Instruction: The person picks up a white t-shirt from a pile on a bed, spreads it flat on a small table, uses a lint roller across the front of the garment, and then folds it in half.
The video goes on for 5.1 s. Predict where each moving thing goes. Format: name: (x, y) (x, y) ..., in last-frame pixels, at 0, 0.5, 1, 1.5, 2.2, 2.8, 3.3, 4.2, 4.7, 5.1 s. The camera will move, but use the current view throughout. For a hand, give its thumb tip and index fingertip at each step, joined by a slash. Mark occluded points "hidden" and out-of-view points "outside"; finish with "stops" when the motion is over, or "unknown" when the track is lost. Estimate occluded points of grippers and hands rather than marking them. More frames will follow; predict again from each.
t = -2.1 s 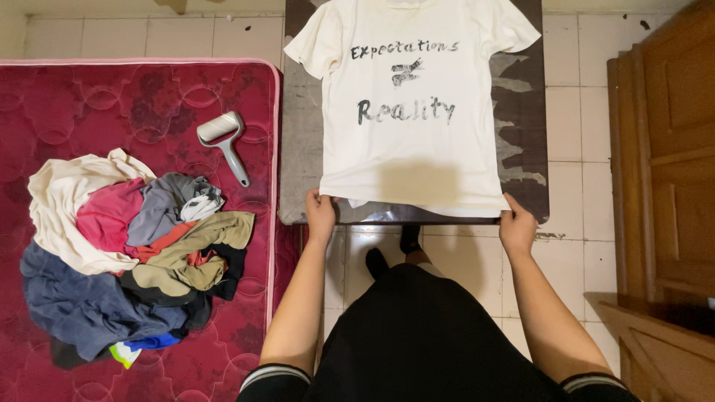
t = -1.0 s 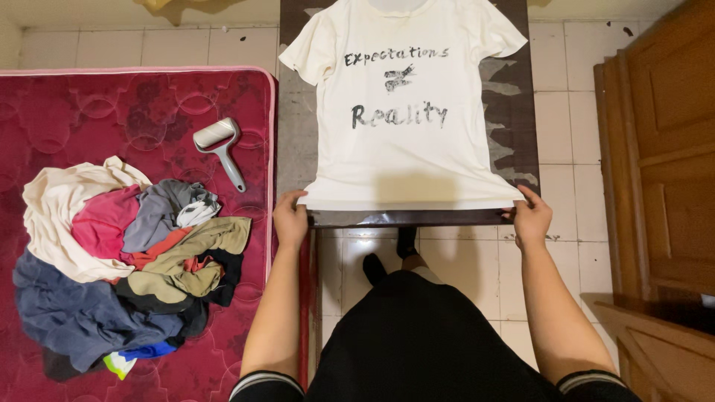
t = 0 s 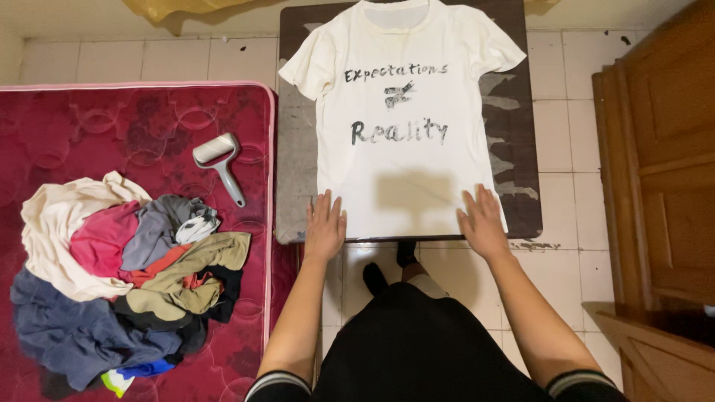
white t-shirt with black lettering: (400, 116) (399, 107) (400, 103) (402, 105) (404, 100) (402, 104) (404, 101) (393, 111) (388, 123) (382, 114)
left hand: (344, 215)/(338, 197) (361, 199)/(335, 181) (453, 123)/(452, 100) (490, 64)/(487, 46) (509, 56)/(508, 45) (513, 37)/(510, 22) (521, 21)/(516, 7) (432, 74)/(416, 57) (337, 129)/(318, 120) (314, 112)/(300, 108)
right hand: (462, 213)/(466, 192) (471, 206)/(479, 191) (505, 107)/(511, 103) (519, 35)/(527, 38) (537, 40)/(549, 27) (515, 52)/(519, 53) (529, 52)/(538, 52) (489, 75)/(500, 60) (378, 108)/(376, 92) (329, 77)/(330, 63)

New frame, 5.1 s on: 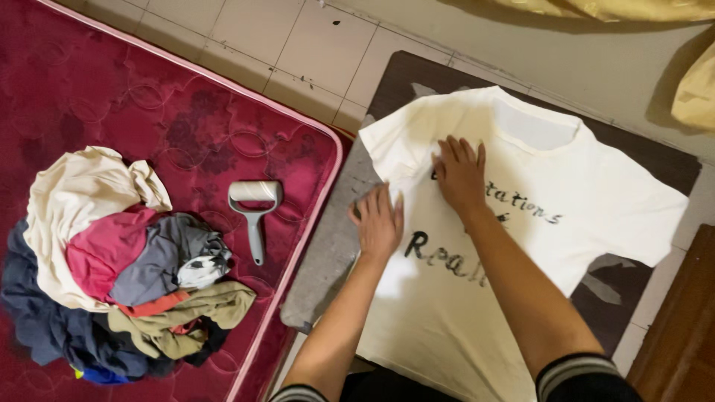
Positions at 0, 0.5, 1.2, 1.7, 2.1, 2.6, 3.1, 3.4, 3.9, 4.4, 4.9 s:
white t-shirt with black lettering: (478, 246) (479, 247) (480, 247) (475, 243) (478, 251) (479, 242) (494, 248) (495, 245) (498, 259) (498, 237) (496, 236)
left hand: (401, 203)/(385, 185) (374, 128)/(369, 130) (406, 132)/(387, 106) (416, 230)/(402, 198) (407, 253)/(392, 218) (399, 309)/(394, 282) (365, 313)/(343, 293) (354, 304)/(350, 301) (384, 327)/(372, 308) (364, 291)/(356, 284) (363, 287)/(356, 284)
right hand: (435, 160)/(444, 141) (414, 129)/(420, 109) (411, 126)/(422, 99) (434, 210)/(455, 187) (442, 224)/(465, 201) (449, 272)/(462, 246) (504, 373)/(521, 349) (506, 372)/(522, 346) (496, 385)/(507, 357) (521, 374)/(537, 349) (521, 374)/(537, 349)

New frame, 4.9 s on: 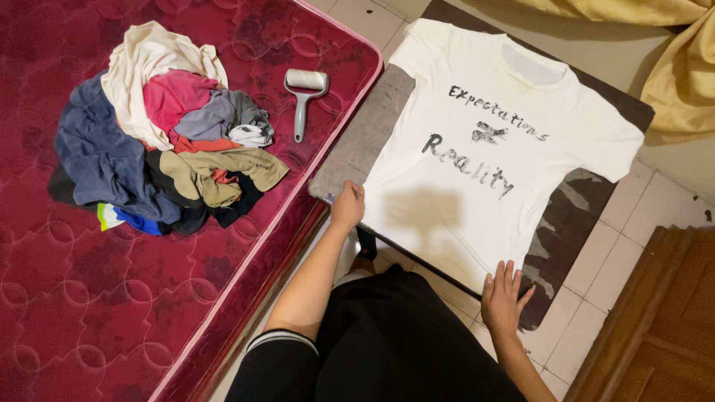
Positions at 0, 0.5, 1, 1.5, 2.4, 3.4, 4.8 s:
gray lint roller: (304, 96) (304, 96) (304, 96) (292, 95) (398, 133) (483, 195) (615, 165)
left hand: (363, 187)/(356, 189) (352, 200)/(343, 197) (322, 202)/(317, 206) (307, 132)/(288, 125) (391, 157)/(384, 153) (467, 217)/(457, 209) (590, 184)/(576, 168)
right hand: (489, 279)/(503, 261) (457, 262)/(473, 242) (408, 217)/(415, 193) (343, 170)/(344, 150) (444, 190)/(457, 179) (489, 241)/(497, 226) (599, 179)/(574, 181)

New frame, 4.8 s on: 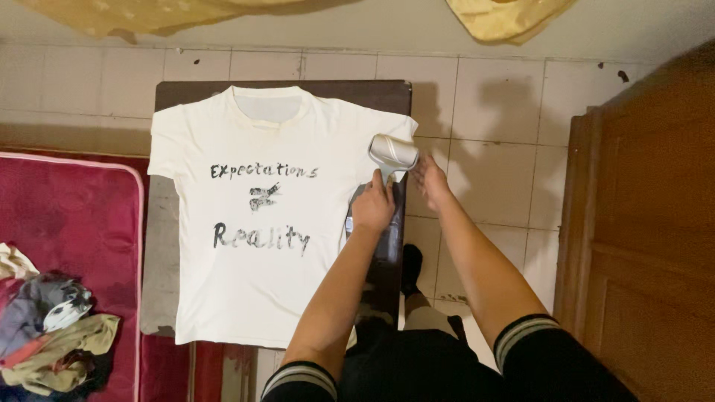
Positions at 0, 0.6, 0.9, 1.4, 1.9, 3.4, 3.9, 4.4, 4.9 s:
gray lint roller: (390, 164) (398, 146) (389, 176) (390, 176) (404, 141) (361, 167) (369, 124) (363, 190) (338, 211)
left hand: (390, 184)/(376, 171) (399, 168)/(385, 155) (389, 199)/(374, 185) (389, 198)/(374, 185) (405, 164)/(392, 152) (366, 186)/(353, 182) (373, 143)/(362, 141) (370, 209)/(356, 206) (345, 228)/(329, 221)
right hand: (428, 151)/(419, 156) (431, 129)/(418, 133) (416, 135)/(407, 138) (422, 132)/(416, 133) (451, 124)/(420, 134) (408, 175)/(403, 145) (410, 178)/(402, 145) (409, 173)/(404, 147) (371, 176)/(371, 152)

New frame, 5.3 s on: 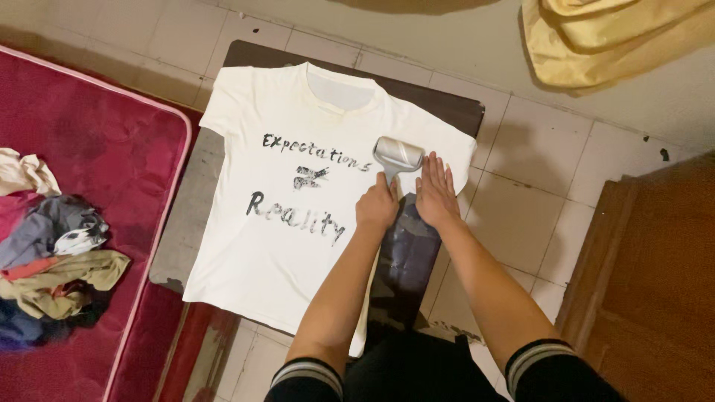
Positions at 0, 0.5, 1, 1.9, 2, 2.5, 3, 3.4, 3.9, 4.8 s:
gray lint roller: (394, 165) (409, 122) (385, 181) (368, 162) (374, 144) (385, 111) (357, 179) (334, 196) (339, 155) (362, 106)
left hand: (394, 183)/(382, 178) (408, 138)/(397, 138) (384, 202)/(373, 198) (367, 182)/(356, 177) (372, 163)/(361, 159) (383, 128)/(373, 128) (356, 200)/(346, 198) (336, 220)/(326, 217) (339, 175)/(332, 176) (361, 125)/(352, 123)
right hand: (419, 181)/(428, 157) (418, 183)/(422, 159) (419, 184)/(424, 160) (396, 185)/(406, 161) (395, 185)/(405, 160) (396, 183)/(405, 159) (393, 185)/(404, 161) (387, 187)/(396, 160) (358, 199)/(391, 165) (357, 200)/(391, 165)

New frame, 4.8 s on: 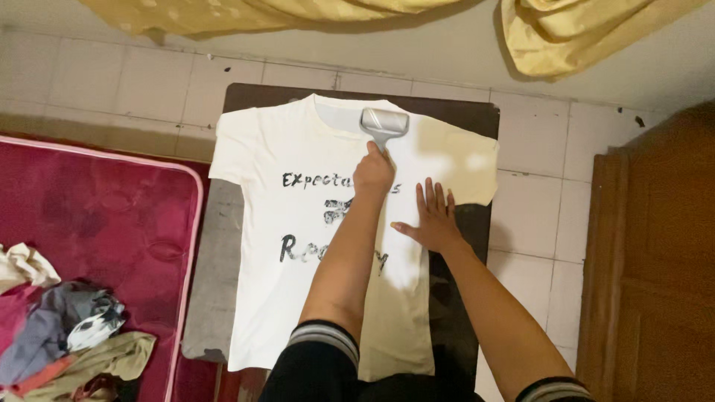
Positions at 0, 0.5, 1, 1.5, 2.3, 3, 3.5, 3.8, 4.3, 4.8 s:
gray lint roller: (382, 133) (372, 194) (345, 216) (356, 158) (358, 133) (341, 217) (321, 204) (329, 154) (338, 105) (325, 158)
left hand: (384, 152)/(372, 151) (376, 214)/(364, 214) (351, 234)/(339, 236) (364, 174)/(354, 179) (363, 151)/(351, 149) (346, 237)/(332, 232) (325, 223)/(316, 224) (333, 174)/(323, 173) (343, 121)/(333, 124) (329, 176)/(320, 174)
right hand: (394, 227)/(420, 185) (394, 242)/(422, 185) (394, 191)/(404, 167) (386, 191)/(397, 166) (386, 188)/(396, 163) (380, 188)/(391, 163) (365, 183)/(372, 158) stops

